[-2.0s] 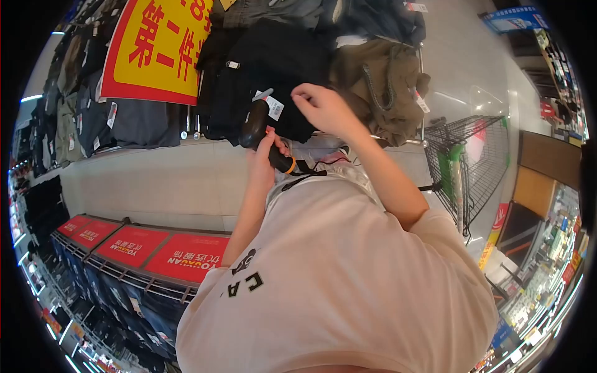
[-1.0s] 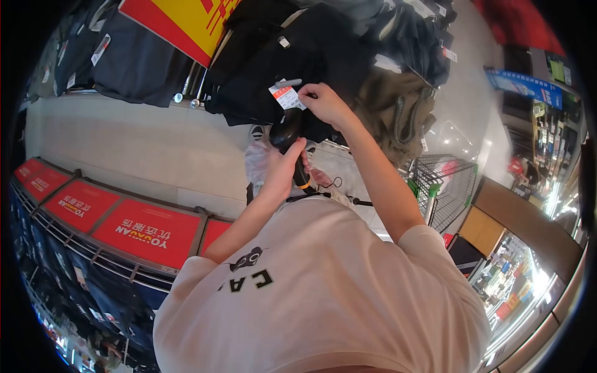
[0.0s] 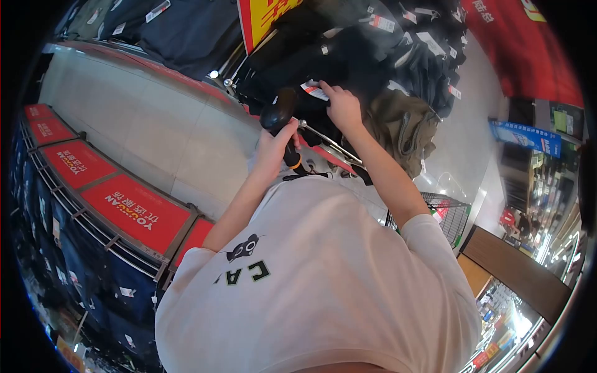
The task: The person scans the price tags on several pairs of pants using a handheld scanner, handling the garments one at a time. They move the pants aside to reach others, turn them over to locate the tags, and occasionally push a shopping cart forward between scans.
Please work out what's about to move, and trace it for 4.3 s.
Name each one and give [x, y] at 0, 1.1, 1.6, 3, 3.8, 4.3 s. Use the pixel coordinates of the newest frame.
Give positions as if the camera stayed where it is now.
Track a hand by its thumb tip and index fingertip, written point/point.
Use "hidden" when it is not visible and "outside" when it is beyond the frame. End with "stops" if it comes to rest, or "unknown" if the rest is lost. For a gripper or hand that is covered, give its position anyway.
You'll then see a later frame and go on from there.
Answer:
black handheld barcode scanner: [279, 117] [315, 102] [279, 106] [428, 241] [466, 206] [482, 192]
shopping cart with green trim: [442, 219] [442, 219] [442, 219] [453, 246] [478, 207] [489, 184]
black folded pants: [322, 70] [357, 48] [310, 76] [337, 106] stops
left hand: [296, 124]/[294, 123] [330, 103]/[325, 111] [290, 112]/[290, 114] [426, 249]/[424, 246] [464, 214]/[463, 211] [482, 198]/[480, 194]
right hand: [332, 103]/[322, 82] [392, 62]/[391, 50] [331, 111]/[320, 90] [431, 257]/[424, 259] [463, 225]/[458, 227] [477, 204]/[473, 206]

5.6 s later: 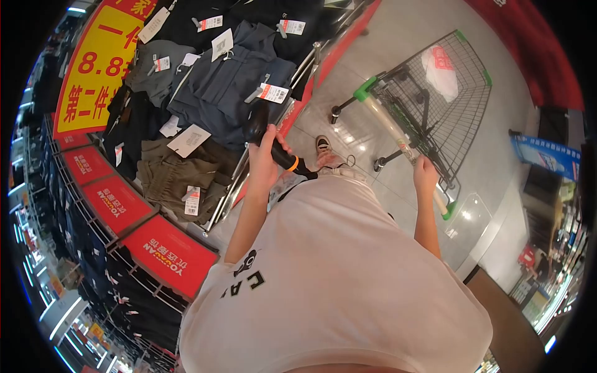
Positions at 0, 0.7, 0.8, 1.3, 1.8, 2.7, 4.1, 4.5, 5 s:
black handheld barcode scanner: [261, 130] [265, 126] [265, 126] [256, 119] [247, 116] [171, 82] [159, 77] [161, 77] [150, 119]
shopping cart with green trim: [431, 107] [443, 57] stops
left hand: [272, 127]/[275, 128] [276, 125]/[282, 130] [279, 124]/[284, 130] [267, 118]/[272, 124] [258, 113]/[264, 121] [169, 79]/[182, 75] [162, 68]/[169, 73] [164, 69]/[171, 73] [149, 113]/[158, 109]
right hand: [421, 156]/[419, 161] [277, 93]/[277, 99] [277, 93]/[275, 98] [269, 94]/[265, 96] [266, 94]/[262, 96] [225, 48]/[225, 51] [170, 67]/[172, 70] [170, 65]/[172, 69] [209, 52]/[207, 47]

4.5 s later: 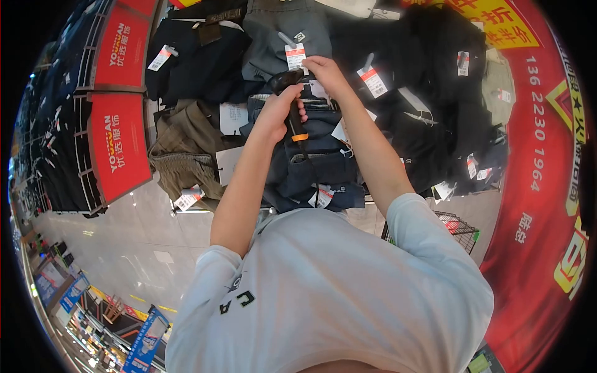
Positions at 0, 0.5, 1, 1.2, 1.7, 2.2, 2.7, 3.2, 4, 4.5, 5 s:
black handheld barcode scanner: [287, 86] [238, 167] [218, 224] [213, 225] [222, 224] [230, 223] [272, 229] [270, 226] [290, 229] [334, 229] [382, 261]
shopping cart with green trim: [455, 231] [455, 231] [455, 231] [455, 231] [455, 231] [455, 231] [455, 231] [455, 231] [455, 231] [419, 285] [426, 286]
blue-gray folded pants: [315, 160] [315, 160] [315, 160] [311, 163] [312, 157] [342, 148] [336, 156] [328, 161] [323, 168] stops
left hand: [300, 85]/[298, 95] [243, 164]/[256, 166] [227, 232]/[235, 228] [219, 231]/[228, 228] unknown
right hand: [303, 62]/[300, 64] [349, 157]/[353, 144] [286, 206]/[292, 181] [286, 195]/[298, 173] [296, 188]/[308, 163] [345, 186]/[359, 169] [322, 193]/[334, 174] [317, 197]/[324, 177] [370, 211]/[378, 201] [380, 267]/[393, 269] [392, 278]/[394, 279]

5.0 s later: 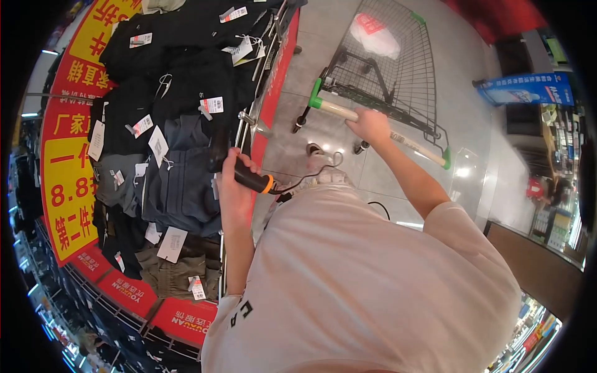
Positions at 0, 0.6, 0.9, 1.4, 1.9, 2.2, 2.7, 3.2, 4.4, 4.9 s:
black handheld barcode scanner: [225, 159] [287, 112] [265, 120] [217, 127] [215, 128] [215, 126] [160, 121] [135, 123] [141, 126] [143, 115]
shopping cart with green trim: [382, 75] [396, 55] [399, 42] [364, 23] stops
left hand: [231, 152]/[239, 152] [298, 107]/[303, 110] [276, 110]/[281, 112] [223, 119]/[230, 123] [222, 120]/[232, 127] [221, 116]/[230, 123] [162, 114]/[172, 112] [135, 112]/[145, 113] [142, 116]/[151, 119] [146, 108]/[154, 105]
right hand: [348, 122]/[356, 118] [369, 82]/[375, 79] [368, 67]/[375, 64] [247, 84]/[243, 77] [211, 107]/[218, 104] [209, 106]/[213, 108] [209, 104]/[219, 105] [137, 115]/[139, 112] [140, 122]/[143, 126] [189, 32]/[185, 39]

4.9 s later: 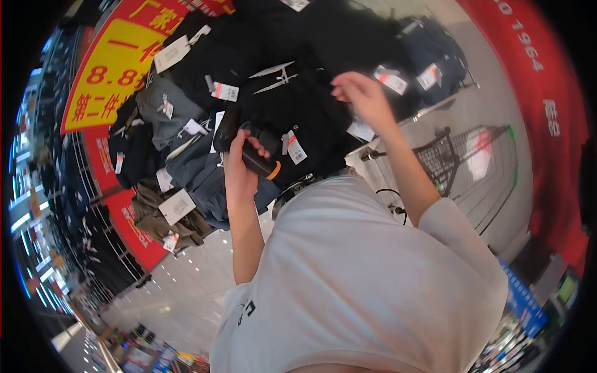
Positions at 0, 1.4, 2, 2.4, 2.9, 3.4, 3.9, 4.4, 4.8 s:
black handheld barcode scanner: [231, 136] [428, 198] [416, 141] [400, 112] [406, 101] [414, 100] [408, 92] [387, 31] [309, 11]
shopping cart with green trim: [466, 173] [496, 182] [501, 159] [510, 126] stops
left hand: [239, 133]/[249, 133] [434, 201]/[430, 203] [429, 145]/[424, 146] [413, 116]/[410, 120] [419, 104]/[416, 110] [426, 101]/[424, 107] [423, 92]/[419, 97] [395, 29]/[400, 34] [323, 6]/[324, 15]
right hand: [344, 83]/[334, 84] [491, 206]/[487, 207] [505, 180]/[504, 181] [415, 87]/[413, 80] [397, 80]/[393, 83] [402, 80]/[397, 82] [401, 83]/[398, 86] [389, 30]/[384, 33] outside

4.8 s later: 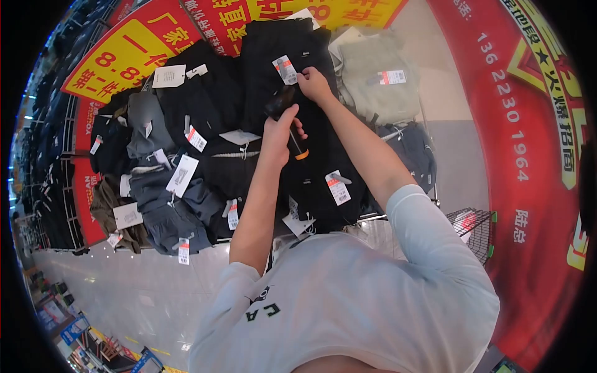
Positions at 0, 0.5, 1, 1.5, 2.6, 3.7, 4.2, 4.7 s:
black handheld barcode scanner: [282, 105] [274, 97] [278, 97] [249, 162] [289, 258] [326, 228] [258, 223] [224, 173]
black folded pants with small logo: [325, 179] [325, 179] [325, 179] [325, 179] [328, 181] [335, 168] [320, 188] [282, 186]
left hand: [296, 106]/[295, 113] [287, 97]/[287, 103] [292, 99]/[290, 106] [259, 167]/[265, 167] [300, 261]/[300, 256] [336, 236]/[332, 242] [272, 227]/[276, 224] [235, 176]/[241, 176]
right hand: [296, 74]/[302, 71] [288, 77]/[287, 83] [288, 79]/[287, 84] [321, 167]/[330, 147] [349, 182]/[349, 164] [368, 157]/[368, 145] [324, 219]/[313, 185] [264, 126]/[253, 93]

